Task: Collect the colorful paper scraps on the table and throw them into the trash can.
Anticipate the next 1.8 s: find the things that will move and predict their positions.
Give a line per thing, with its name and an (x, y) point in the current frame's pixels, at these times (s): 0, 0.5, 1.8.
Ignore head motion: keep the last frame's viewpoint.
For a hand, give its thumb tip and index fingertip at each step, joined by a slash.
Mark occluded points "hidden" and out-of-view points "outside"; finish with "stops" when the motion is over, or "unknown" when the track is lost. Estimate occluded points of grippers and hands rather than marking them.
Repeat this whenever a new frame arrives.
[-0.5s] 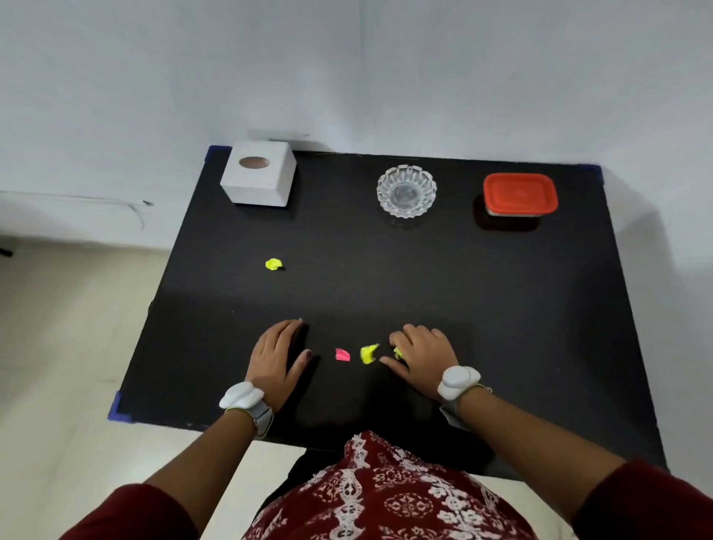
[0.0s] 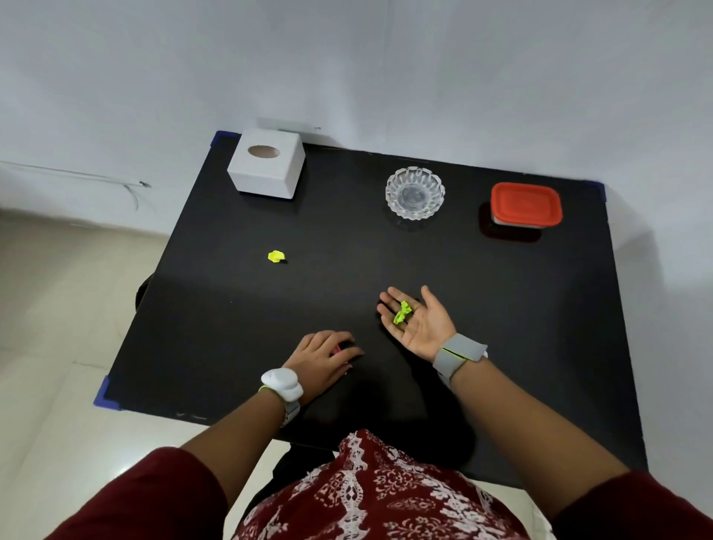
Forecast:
pink paper scrap: (336, 351) hidden (140, 283)
yellow paper scrap: (333, 325) (300, 301) (136, 278)
yellow-green paper scrap: (402, 314) hidden (150, 281)
yellow paper scrap: (276, 256) (276, 256) (158, 276)
left hand: (350, 360)/(355, 347) (298, 274)/(302, 293) (118, 270)/(137, 277)
right hand: (421, 287)/(390, 292) (375, 276)/(361, 274) (148, 263)/(143, 273)

